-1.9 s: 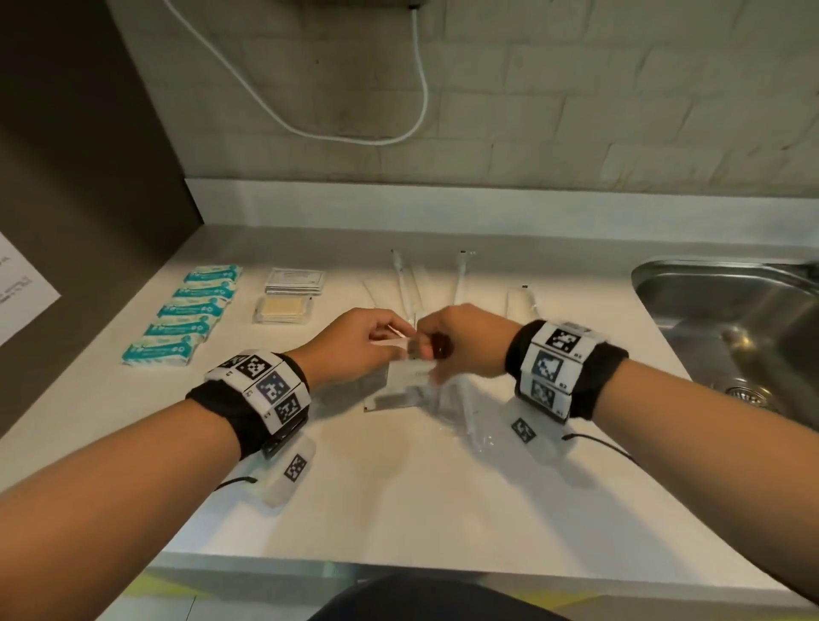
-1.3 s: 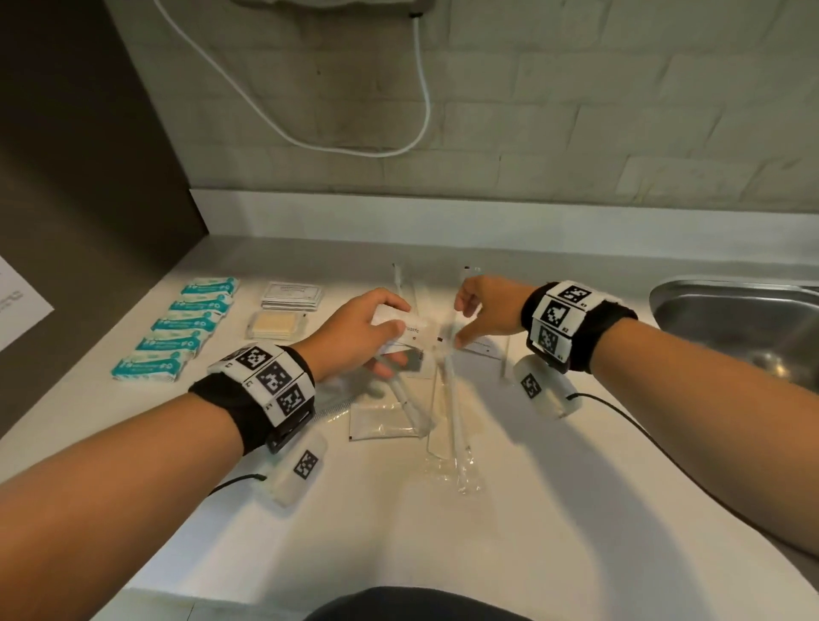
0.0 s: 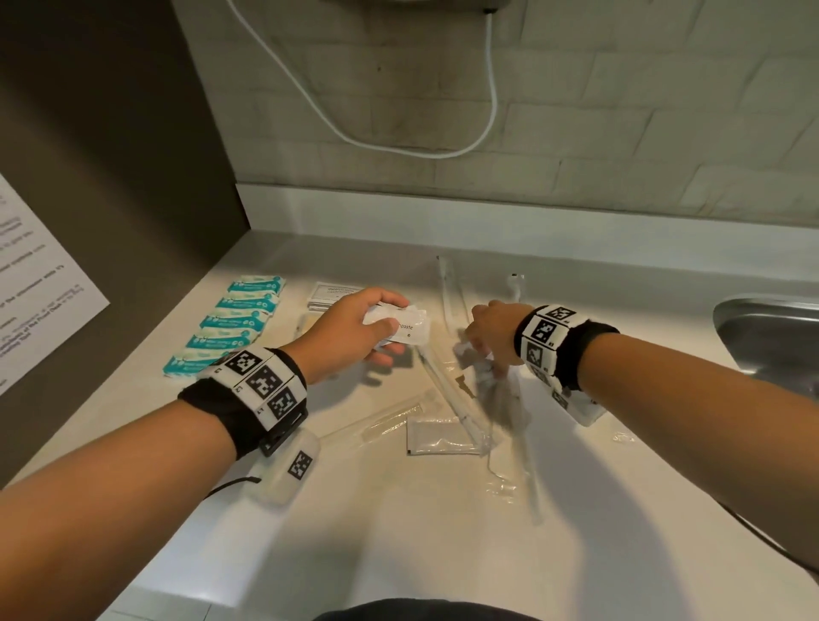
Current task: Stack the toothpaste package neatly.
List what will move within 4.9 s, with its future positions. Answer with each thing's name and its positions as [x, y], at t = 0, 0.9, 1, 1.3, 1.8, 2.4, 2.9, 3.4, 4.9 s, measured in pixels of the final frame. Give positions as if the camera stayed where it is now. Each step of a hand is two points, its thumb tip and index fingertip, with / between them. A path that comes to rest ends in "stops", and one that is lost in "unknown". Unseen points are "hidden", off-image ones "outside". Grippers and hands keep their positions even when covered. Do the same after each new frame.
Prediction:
stack of white toothpaste sachets: [401, 324] [364, 348] [372, 340] [404, 328] [393, 343] [344, 366] [315, 389] [313, 388] [302, 366]
white toothpaste sachet: [470, 355] [378, 351] hidden hidden hidden hidden hidden hidden hidden
white toothpaste sachet: hidden hidden hidden [477, 372] [455, 316] [385, 346] hidden hidden hidden
left hand: [397, 323]/[410, 306] [366, 343]/[377, 329] [368, 335]/[380, 320] [397, 322]/[409, 310] [381, 332]/[396, 325] [357, 338]/[363, 349] [311, 394]/[324, 373] [297, 406]/[312, 376] [282, 365]/[279, 340]
right hand: [492, 374]/[478, 348] [380, 376]/[399, 337] [437, 368]/[435, 340] [482, 387]/[467, 362] [464, 309]/[457, 306] [370, 351]/[370, 333] [329, 399]/[336, 389] [315, 401]/[323, 384] [323, 381]/[328, 366]

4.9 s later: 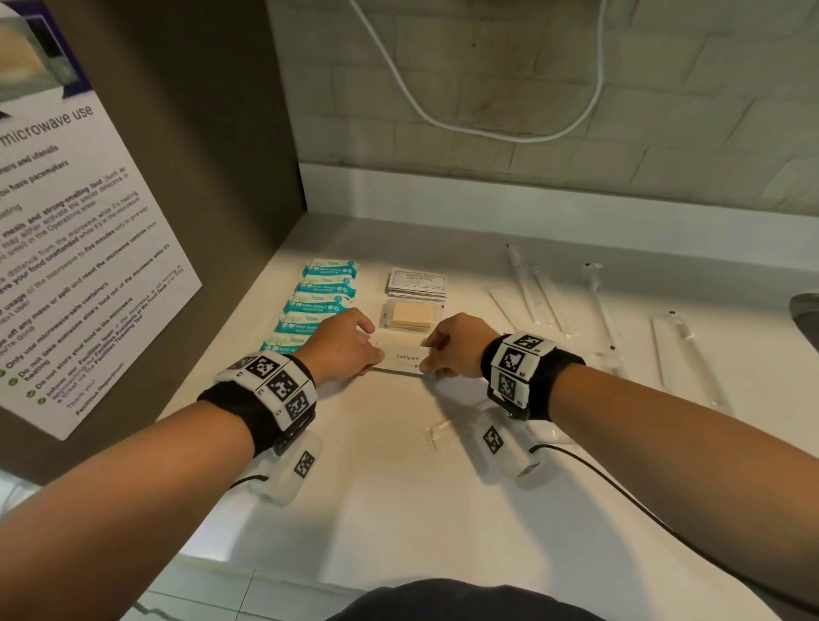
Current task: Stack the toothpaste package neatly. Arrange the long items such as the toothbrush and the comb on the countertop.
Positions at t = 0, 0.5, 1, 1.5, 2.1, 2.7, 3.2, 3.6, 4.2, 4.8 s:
stack of white toothpaste sachets: [399, 353] [402, 352] [404, 355] [405, 358] [416, 356] hidden hidden hidden [416, 359] [416, 359]
wrapped white comb: [500, 310] [500, 310] [500, 310] [500, 310] [500, 310] [513, 326] [523, 339] [533, 275] [459, 439] [449, 431]
wrapped white comb: [450, 433] [450, 433] [450, 433] [450, 433] [450, 433] [450, 433] [450, 433] [450, 433] [450, 398] [452, 378]
wrapped white comb: [550, 300] [550, 300] [550, 300] [550, 300] [550, 300] [550, 300] [568, 304] [572, 312] [605, 326] [612, 371]
wrapped white comb: [622, 405] [622, 405] [622, 405] [622, 405] [622, 405] [622, 405] [622, 405] [622, 405] [622, 405] [621, 437]
left hand: [380, 352]/[373, 326] [385, 346]/[376, 330] [391, 375]/[394, 326] [388, 371]/[394, 336] [402, 369]/[401, 327] [555, 312]/[529, 314] [544, 332]/[507, 295] [523, 299]/[519, 297] [502, 434]/[483, 399] [495, 420]/[476, 400]
right hand: [424, 369]/[424, 354] [425, 359]/[424, 353] [415, 379]/[425, 358] [417, 373]/[424, 354] [449, 352]/[448, 331] [584, 307]/[584, 304] [566, 314]/[570, 294] [568, 319]/[568, 310] [599, 348]/[602, 342] [589, 405]/[595, 378]

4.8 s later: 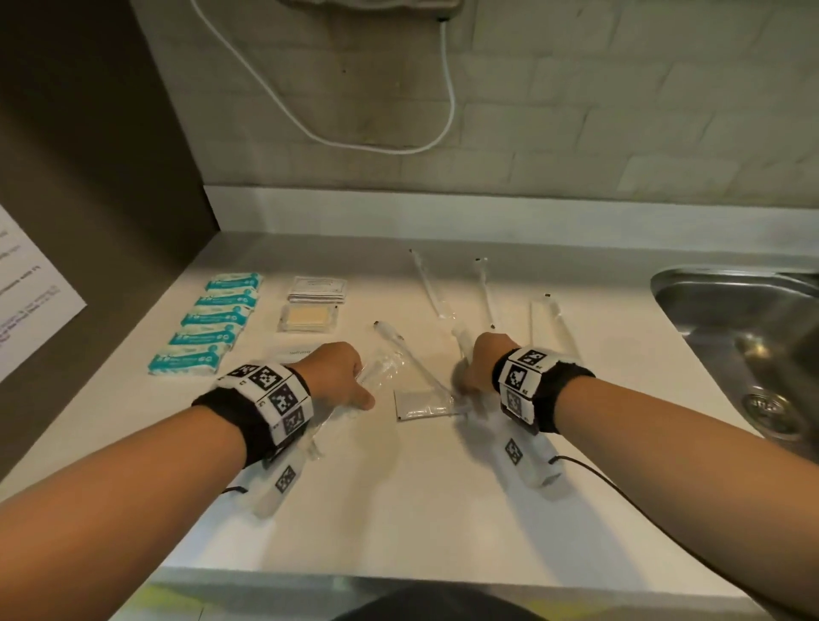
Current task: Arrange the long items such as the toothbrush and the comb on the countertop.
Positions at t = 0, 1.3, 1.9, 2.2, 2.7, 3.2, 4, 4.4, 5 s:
wrapped white toothbrush: [562, 327] [588, 346] [573, 324] [496, 308] [476, 329] [476, 293] stops
wrapped white comb: [326, 416] [522, 312] [468, 314] [443, 304] [416, 315] [507, 318] [510, 312] [503, 316] [534, 353]
wrapped white comb: [374, 378] [496, 311] [445, 315] [429, 303] [406, 312] [493, 318] [502, 318] [498, 322] [529, 350]
wrapped white comb: [466, 346] [584, 308] [569, 304] [494, 284] [463, 297] [580, 315] [589, 319] [592, 338] [620, 312]
wrapped white comb: [479, 403] [590, 345] [570, 347] [503, 322] [472, 333] [578, 341] [592, 338] [574, 338] [594, 318]
wrapped white comb: [537, 324] [537, 324] [537, 324] [537, 324] [537, 324] [537, 324] [537, 324] [537, 324] [577, 331]
left hand: [375, 403]/[353, 386] [535, 298]/[527, 308] [482, 298]/[482, 294] [464, 280]/[458, 275] [435, 292]/[436, 284] [524, 303]/[517, 298] [527, 300]/[522, 288] [522, 307]/[508, 287] [553, 328]/[520, 292]
right hand: [460, 381]/[471, 357] [576, 329]/[586, 323] [553, 323]/[568, 315] [487, 309]/[498, 297] [451, 325]/[466, 320] [566, 326]/[577, 319] [589, 308]/[588, 322] [563, 325]/[565, 307] [576, 358]/[562, 331]

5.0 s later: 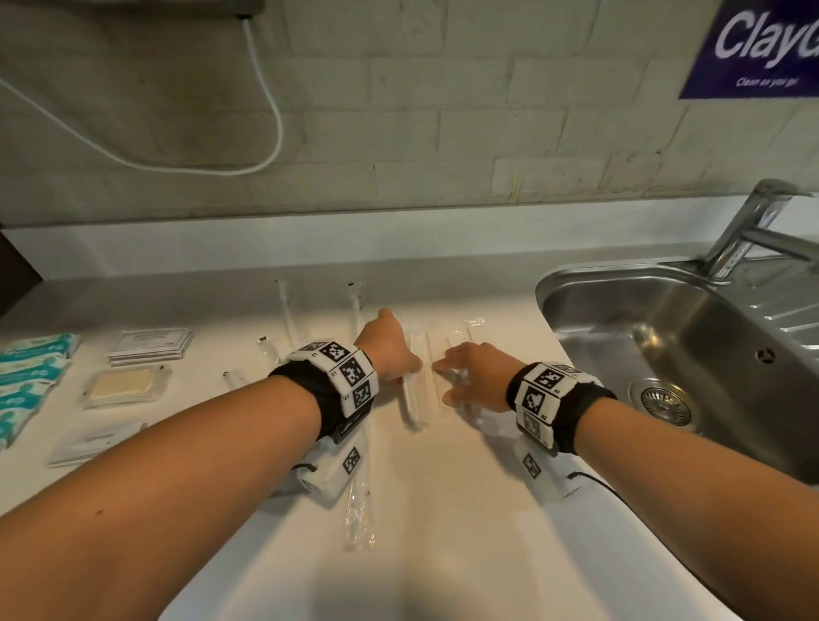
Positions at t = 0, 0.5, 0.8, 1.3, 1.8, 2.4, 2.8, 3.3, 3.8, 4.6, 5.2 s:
wrapped white toothbrush: [235, 380] [235, 380] [235, 380] [235, 380] [235, 380] [235, 380] [235, 380] [235, 380] [235, 380] [215, 380] [206, 402]
wrapped white toothbrush: [270, 351] [270, 351] [270, 351] [270, 351] [270, 351] [270, 351] [270, 351] [270, 351] [284, 430] [251, 402] [243, 393]
wrapped white toothbrush: [288, 314] [288, 314] [288, 314] [288, 314] [288, 314] [288, 314] [288, 314] [288, 314] [288, 314] [267, 319] [263, 313]
wrapped white toothbrush: [356, 307] [356, 307] [356, 307] [356, 307] [356, 307] [356, 307] [349, 329] [340, 327] [326, 385] [337, 385] [337, 385]
wrapped white toothbrush: [360, 493] [360, 493] [360, 493] [360, 493] [360, 493] [360, 493] [344, 462] [364, 404] [351, 368] [360, 374] [360, 374]
wrapped white comb: [409, 388] [400, 397] [394, 390] [404, 385] [389, 343] [382, 362] stops
wrapped white comb: [417, 378] [410, 381] [420, 382] [423, 381] [418, 357] [416, 344] [401, 362] stops
wrapped white comb: [480, 335] [480, 335] [480, 335] [480, 335] [487, 335] [463, 339] [462, 345] stops
wrapped white comb: [458, 346] [464, 337] [464, 337] [464, 337] [469, 364] [449, 350] [437, 358] stops
wrapped white comb: [436, 365] [442, 348] [442, 340] [436, 365] [436, 365] [436, 366] [428, 360] stops
left hand: [420, 359]/[387, 321] [415, 378]/[395, 341] [416, 371]/[391, 331] [411, 379]/[393, 328] [443, 409]/[442, 374] [447, 412]/[443, 378] [351, 316]/[354, 321] [330, 364]/[355, 358] [331, 390]/[334, 374] [250, 364]/[231, 341] [238, 357]/[227, 345]
right hand: [444, 393]/[434, 361] [436, 373]/[414, 353] [424, 396]/[418, 365] [426, 407]/[422, 370] [463, 389]/[481, 349] [460, 397]/[457, 365] [337, 408]/[390, 426] [370, 388]/[384, 398] [350, 365]/[365, 370] [286, 376]/[297, 375] [254, 380]/[279, 382]

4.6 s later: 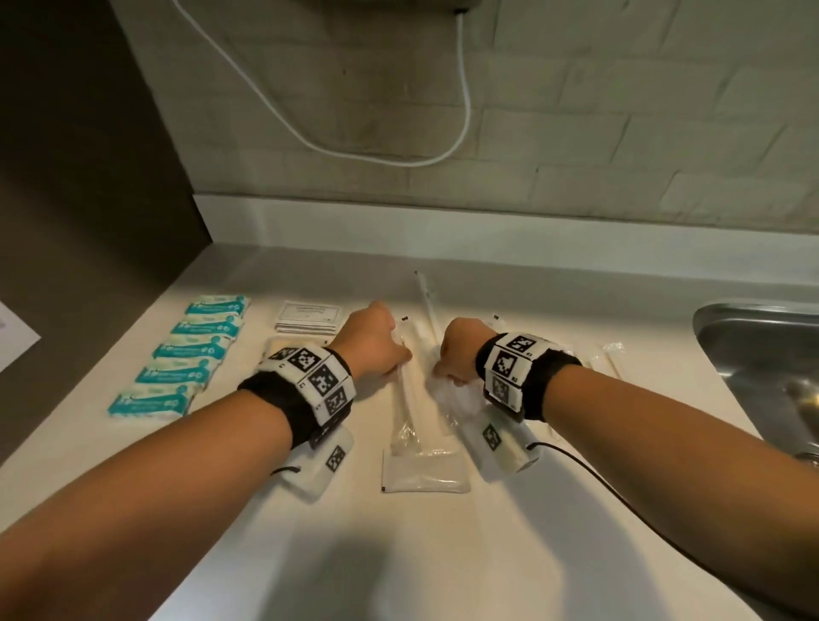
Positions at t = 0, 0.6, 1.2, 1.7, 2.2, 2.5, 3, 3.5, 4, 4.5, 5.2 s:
white shampoo sachet: [425, 471] [425, 471] [431, 480] [417, 481] hidden hidden hidden hidden hidden hidden [307, 314]
wrapped white toothbrush: [381, 365] [362, 382] [366, 367] [366, 367] [366, 367] [366, 367] [366, 367] [366, 367] [366, 367] [366, 367] [374, 337]
wrapped white toothbrush: [406, 391] [404, 381] [403, 372] stops
wrapped white toothbrush: [430, 314] [419, 306] [433, 355] [427, 367] stops
left hand: [408, 354]/[391, 329] [392, 344]/[381, 331] [443, 472]/[448, 445] [436, 471]/[436, 454] unknown
right hand: [439, 372]/[452, 374] [405, 369]/[430, 376] [474, 381]/[459, 381] [475, 392]/[447, 389] unknown

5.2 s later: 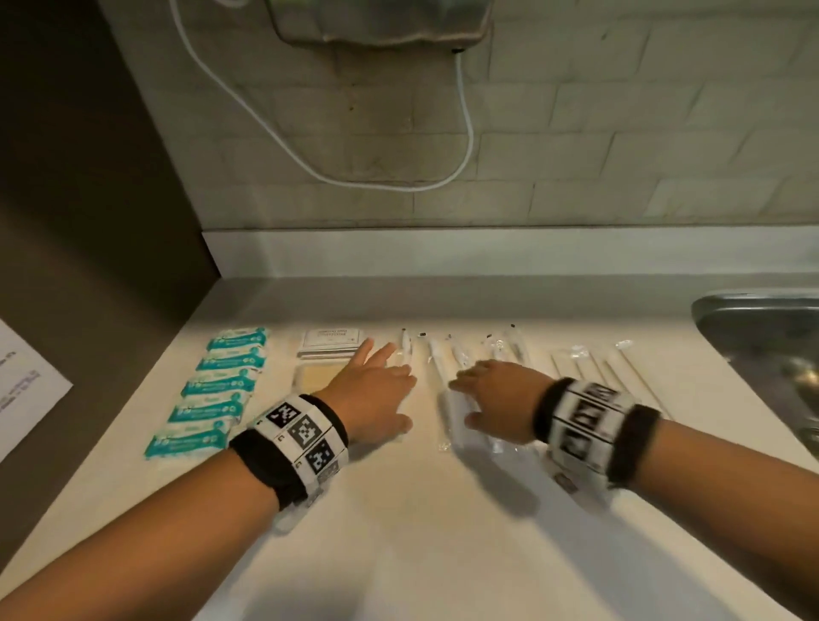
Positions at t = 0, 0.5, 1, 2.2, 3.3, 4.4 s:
wrapped white toothbrush: [404, 355] [397, 371] [393, 366] [412, 365] stops
wrapped white toothbrush: [438, 387] [420, 387] [417, 393] [427, 353] stops
wrapped white toothbrush: [461, 356] [461, 356] [461, 356] [458, 377] [458, 350] [458, 350]
wrapped white toothbrush: [495, 350] [495, 350] [495, 350] [492, 376] [501, 387] [507, 390]
wrapped white toothbrush: [520, 346] [520, 346] [520, 346] [520, 346] [527, 382] [533, 386]
left hand: [416, 417]/[417, 377] [407, 425]/[405, 384] [404, 418]/[402, 379] [469, 443]/[458, 384] [508, 434]/[491, 381] [507, 425]/[494, 374]
right hand: [465, 413]/[447, 379] [421, 423]/[423, 384] [424, 418]/[423, 377] [476, 439]/[482, 400] [527, 434]/[507, 378] [524, 432]/[509, 380]

